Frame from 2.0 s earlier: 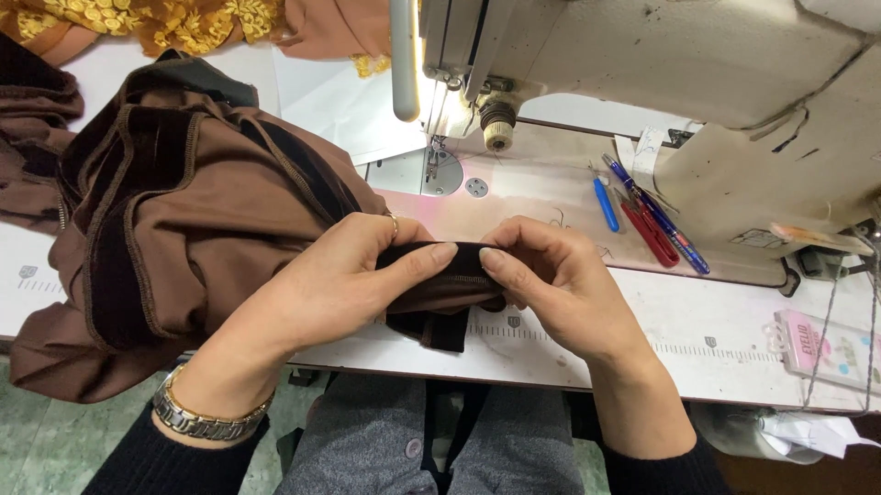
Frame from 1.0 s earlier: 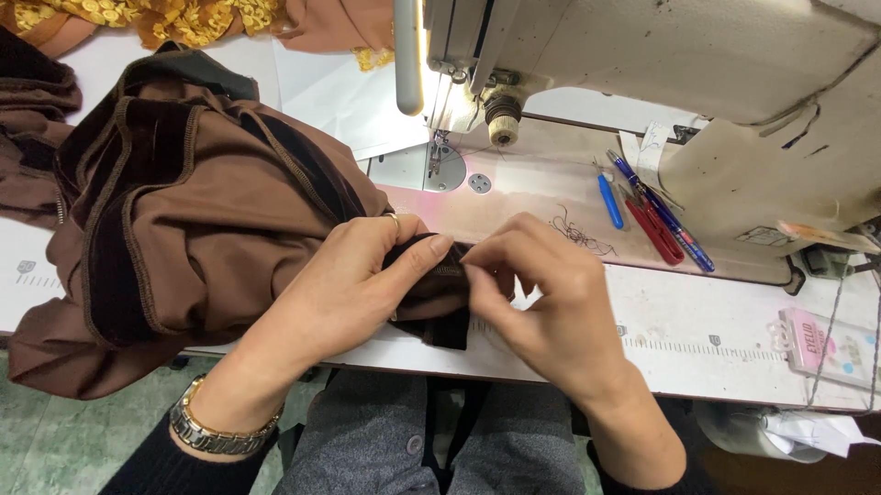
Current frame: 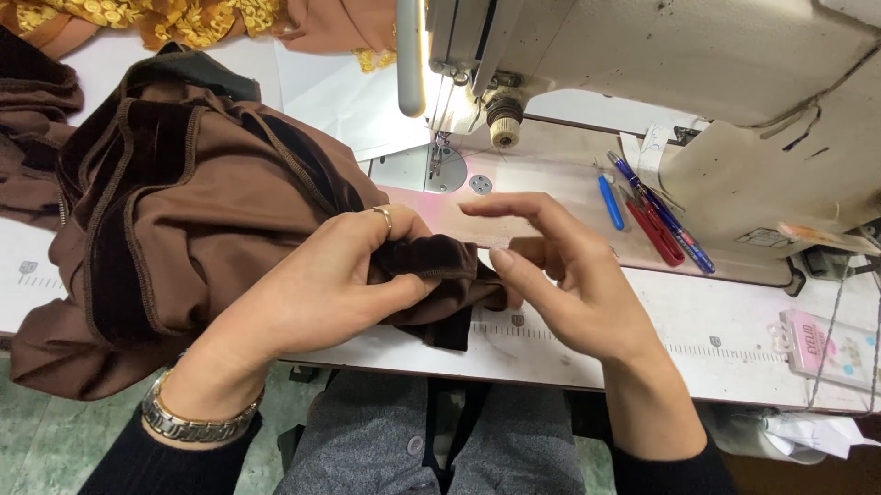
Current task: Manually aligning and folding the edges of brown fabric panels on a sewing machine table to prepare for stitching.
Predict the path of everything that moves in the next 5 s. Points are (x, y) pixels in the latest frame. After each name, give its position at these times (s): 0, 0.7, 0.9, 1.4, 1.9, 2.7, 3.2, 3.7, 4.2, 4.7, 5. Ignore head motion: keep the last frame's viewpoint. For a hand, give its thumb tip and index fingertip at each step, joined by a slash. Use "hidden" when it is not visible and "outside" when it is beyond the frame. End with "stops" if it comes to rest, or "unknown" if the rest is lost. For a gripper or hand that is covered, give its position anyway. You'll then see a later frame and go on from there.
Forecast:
left hand: (429, 277)/(429, 274) (444, 252)/(415, 287) (445, 252)/(429, 287) (446, 251)/(397, 285) (440, 247)/(409, 285) (445, 253)/(430, 285) (442, 264)/(437, 280) (416, 262)/(411, 262) (442, 282)/(447, 227) (417, 263)/(422, 280) (411, 264)/(421, 288)
right hand: (495, 254)/(473, 208) (487, 252)/(484, 256) (475, 264)/(485, 265) (459, 275)/(464, 276) (509, 259)/(518, 265) (457, 285)/(456, 265) (480, 278)/(496, 285) (526, 233)/(527, 244) (493, 265)/(505, 273) (507, 279)/(508, 256) (469, 280)/(465, 265)

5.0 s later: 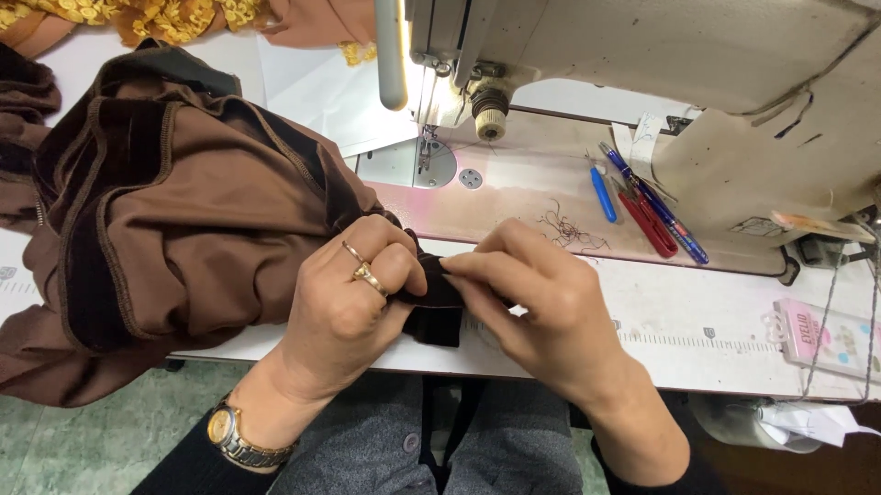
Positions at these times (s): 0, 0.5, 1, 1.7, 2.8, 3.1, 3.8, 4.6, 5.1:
left hand: (395, 261)/(404, 286) (422, 261)/(413, 290) (415, 263)/(416, 291) (406, 262)/(410, 292) (412, 267)/(412, 291) (412, 263)/(409, 292) (434, 283)/(433, 269) (435, 283)/(449, 245) (427, 286)/(450, 247)
right hand: (453, 277)/(448, 261) (462, 268)/(460, 269) (451, 277)/(455, 279) (450, 280)/(457, 279) (461, 276)/(454, 279) (450, 289)/(450, 268) (475, 270)/(478, 273) (462, 272)/(460, 272) (447, 286)/(451, 262)

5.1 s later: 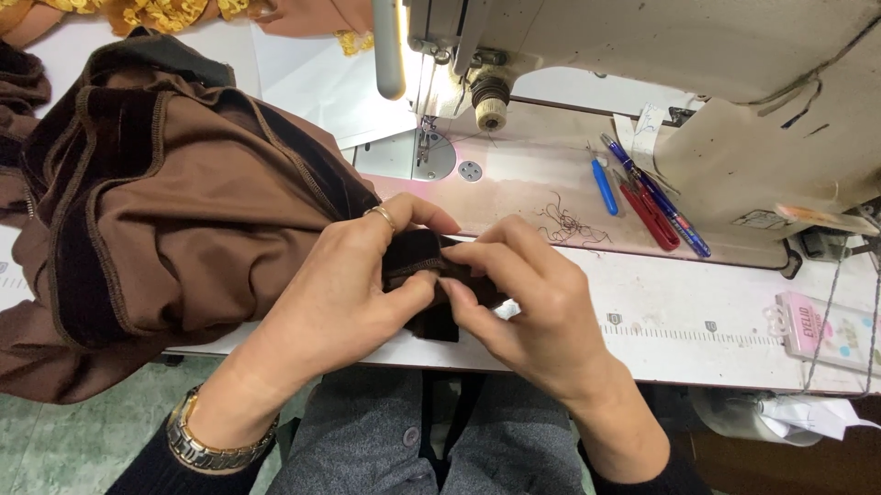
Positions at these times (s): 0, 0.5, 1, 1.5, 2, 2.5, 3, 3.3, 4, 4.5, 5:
left hand: (428, 278)/(450, 239) (416, 284)/(444, 248) (461, 306)/(444, 218) (397, 257)/(408, 276) (411, 255)/(405, 287) (406, 256)/(403, 286) (386, 269)/(403, 285) (423, 257)/(408, 287) (429, 265)/(410, 282) (413, 277)/(411, 282) (354, 262)/(373, 244)
right hand: (448, 278)/(452, 253) (488, 251)/(482, 257) (485, 258)/(486, 254) (470, 262)/(473, 256) (442, 274)/(437, 273) (457, 271)/(458, 258) (512, 246)/(510, 253) (450, 283)/(442, 257) (442, 303)/(447, 254) (474, 267)/(484, 274) (527, 241)/(525, 248)

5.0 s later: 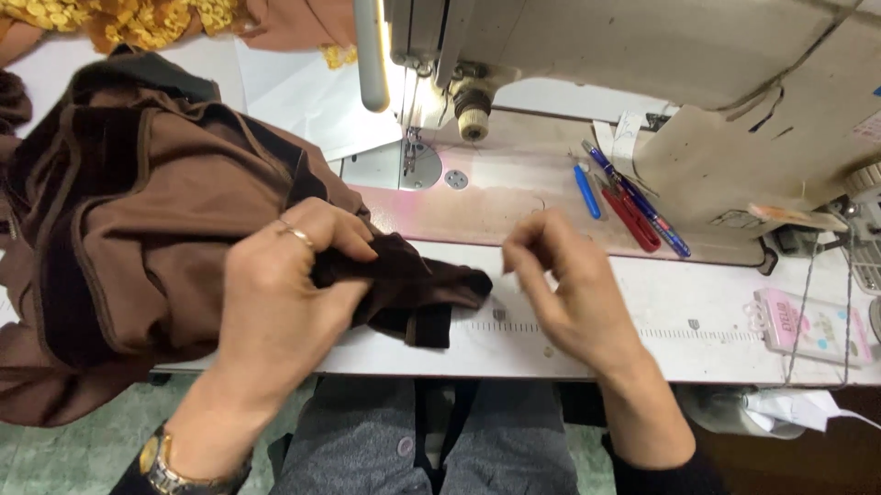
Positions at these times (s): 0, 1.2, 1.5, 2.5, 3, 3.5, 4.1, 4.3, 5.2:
left hand: (342, 278)/(360, 260) (419, 286)/(427, 241) (384, 290)/(417, 240) (394, 266)/(394, 255) (400, 268)/(408, 256) (402, 266)/(411, 258) (409, 274)/(420, 264) (408, 272)/(417, 265) (403, 269)/(416, 264)
right hand: (511, 252)/(509, 259) (436, 278)/(433, 275) (462, 266)/(460, 273) (473, 262)/(473, 282) (425, 281)/(440, 284) (462, 263)/(470, 269) (439, 285)/(442, 291) (450, 285)/(453, 287) (480, 264)/(488, 268)

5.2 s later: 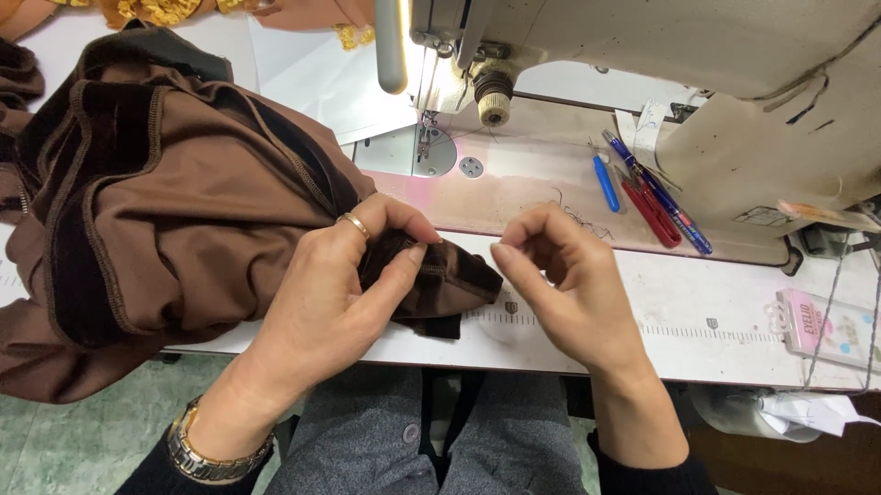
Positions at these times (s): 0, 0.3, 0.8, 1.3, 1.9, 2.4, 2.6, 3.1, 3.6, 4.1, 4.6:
left hand: (417, 252)/(430, 247) (433, 254)/(443, 250) (417, 250)/(433, 243) (407, 255)/(429, 253) (375, 233)/(398, 225) (380, 243)/(419, 228) (364, 236)/(424, 217) (401, 254)/(406, 268) (393, 263)/(402, 290) (395, 265)/(404, 290) (403, 252)/(406, 292)
right hand: (496, 249)/(505, 254) (437, 279)/(443, 249) (476, 268)/(486, 277) (484, 250)/(495, 258) (523, 236)/(527, 246) (465, 275)/(447, 249) (494, 254)/(499, 263) (512, 264)/(499, 234) (450, 278)/(455, 281) (469, 272)/(474, 278) (450, 275)/(451, 279)

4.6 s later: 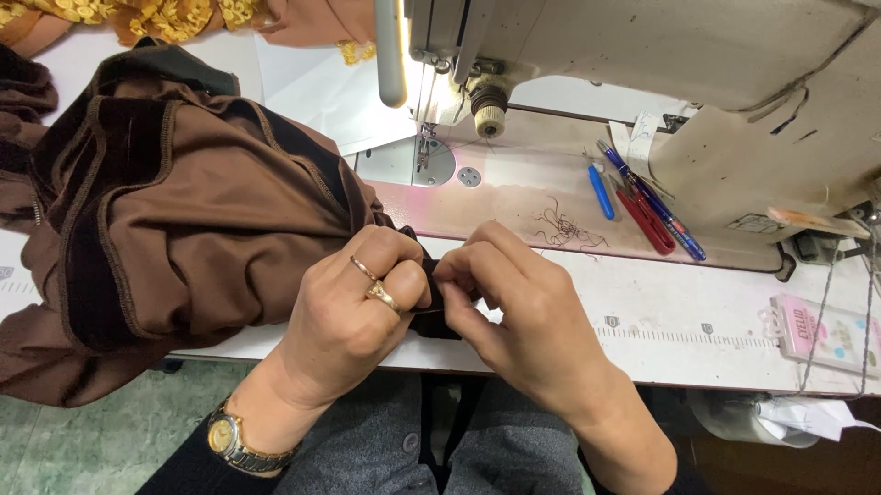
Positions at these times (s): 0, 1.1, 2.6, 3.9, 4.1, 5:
left hand: (402, 257)/(405, 296) (395, 256)/(402, 294) (384, 267)/(399, 290) (399, 278)/(414, 250) (403, 271)/(429, 239) (416, 277)/(443, 242)
right hand: (446, 279)/(447, 283) (476, 259)/(478, 268) (467, 279)/(476, 258) (470, 303)/(458, 263) (489, 274)/(479, 280) (472, 258)/(469, 265)

